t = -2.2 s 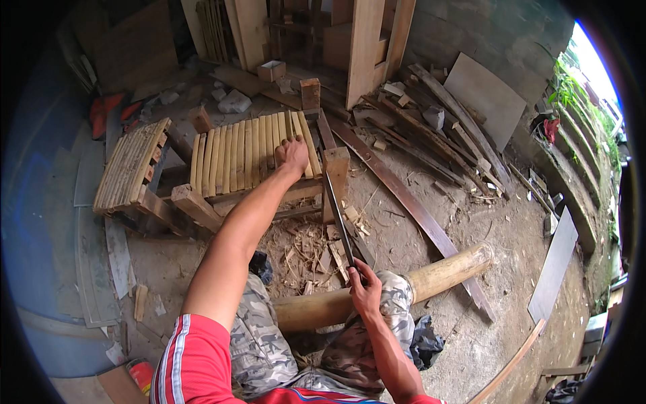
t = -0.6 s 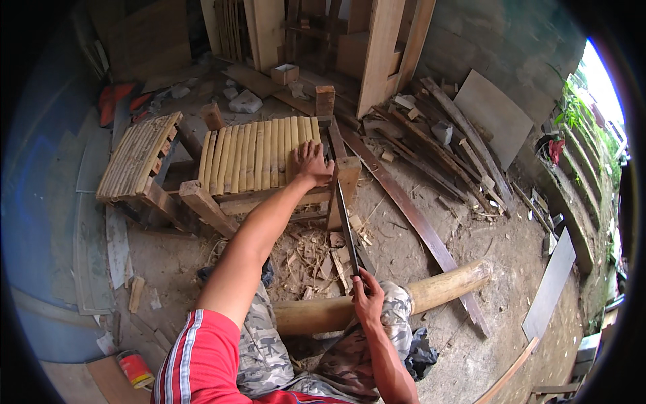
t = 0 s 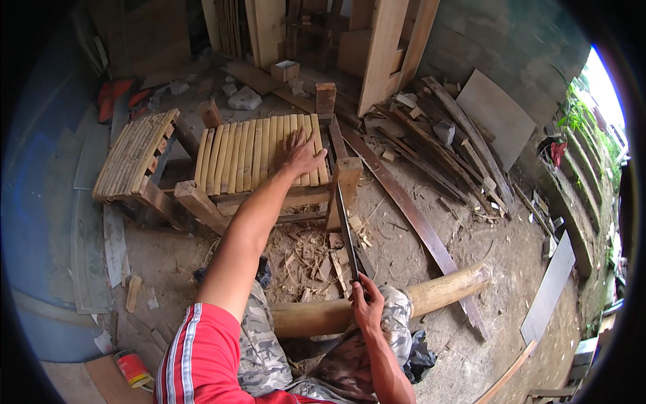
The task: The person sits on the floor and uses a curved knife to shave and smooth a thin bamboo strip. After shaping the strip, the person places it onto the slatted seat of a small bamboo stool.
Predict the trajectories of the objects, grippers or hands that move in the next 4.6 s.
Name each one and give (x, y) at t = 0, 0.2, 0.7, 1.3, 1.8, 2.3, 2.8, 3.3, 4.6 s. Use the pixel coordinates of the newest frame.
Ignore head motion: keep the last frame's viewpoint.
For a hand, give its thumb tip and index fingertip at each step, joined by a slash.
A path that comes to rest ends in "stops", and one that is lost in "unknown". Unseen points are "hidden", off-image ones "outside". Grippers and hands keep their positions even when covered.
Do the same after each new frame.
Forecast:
long curved knife: (348, 238) (348, 227) (337, 143) (315, 128) (295, 131) (287, 133) (291, 135) (317, 137) (310, 166)
thin bamboo strip: (319, 144) (319, 144) (319, 144) (319, 144) (312, 124) (304, 123) (283, 135) (298, 140) (291, 181)
left hand: (326, 152)/(313, 131) (324, 150)/(313, 130) (307, 162)/(305, 139) (288, 162)/(284, 140) (260, 151)/(243, 136) (244, 151)/(237, 138) (243, 149)/(233, 139) (262, 157)/(253, 141) (257, 175)/(252, 162)
right hand: (356, 283)/(357, 274) (356, 279)/(359, 266) (316, 159)/(329, 151) (309, 160)/(323, 145) (302, 153)/(307, 139) (298, 156)/(301, 140) (292, 152)/(299, 139) (311, 155)/(324, 147) (308, 212)/(313, 197)

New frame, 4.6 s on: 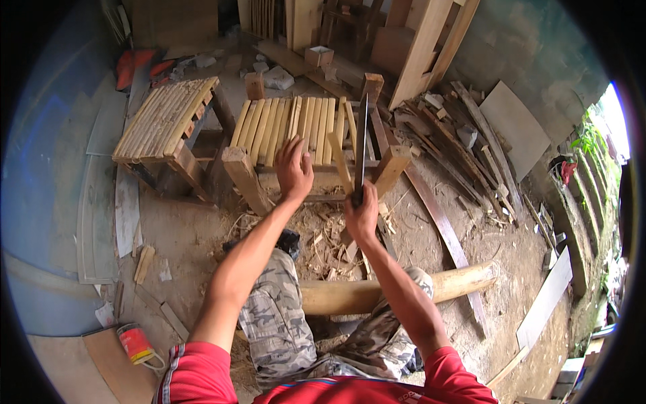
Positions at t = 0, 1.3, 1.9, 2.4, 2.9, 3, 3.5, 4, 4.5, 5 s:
long curved knife: (360, 151) (347, 257) stops
thin bamboo strip: (340, 164) (317, 268) stops
left hand: (306, 153)/(301, 140) (315, 278)/(306, 275) (312, 279)/(304, 275) (314, 276)/(306, 275) (314, 278)/(304, 273) (313, 276)/(304, 275) (314, 276)/(306, 278) (314, 277)/(306, 279) (315, 276)/(306, 275) (317, 277)/(306, 272)
right hand: (351, 195)/(358, 182) (331, 179)/(334, 173) (287, 151)/(290, 135) (307, 148)/(313, 131) (346, 130)/(363, 129) (339, 134)/(356, 132) (335, 138)/(336, 140) (336, 129)/(351, 118) (317, 137)/(318, 126) (322, 140)/(325, 125)

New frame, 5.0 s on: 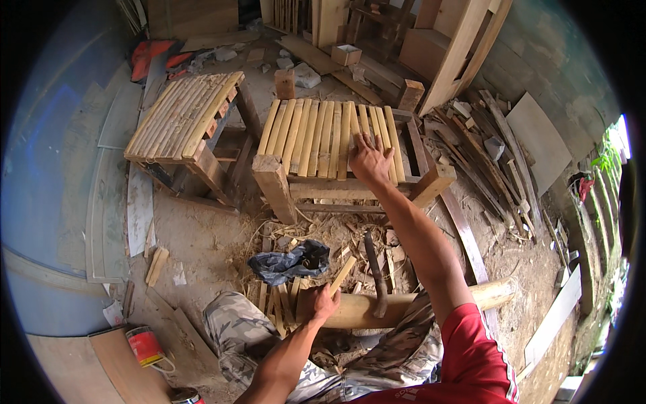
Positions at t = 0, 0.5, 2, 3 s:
thin bamboo strip: (341, 277) (343, 278) (343, 277) (264, 181)
left hand: (340, 289)/(329, 284) (343, 289)/(331, 283) (343, 287)/(334, 285) (278, 145)/(275, 152)
right hand: (358, 150)/(361, 134) (347, 151)/(352, 137) (312, 141)/(322, 123) (318, 147)/(327, 125)

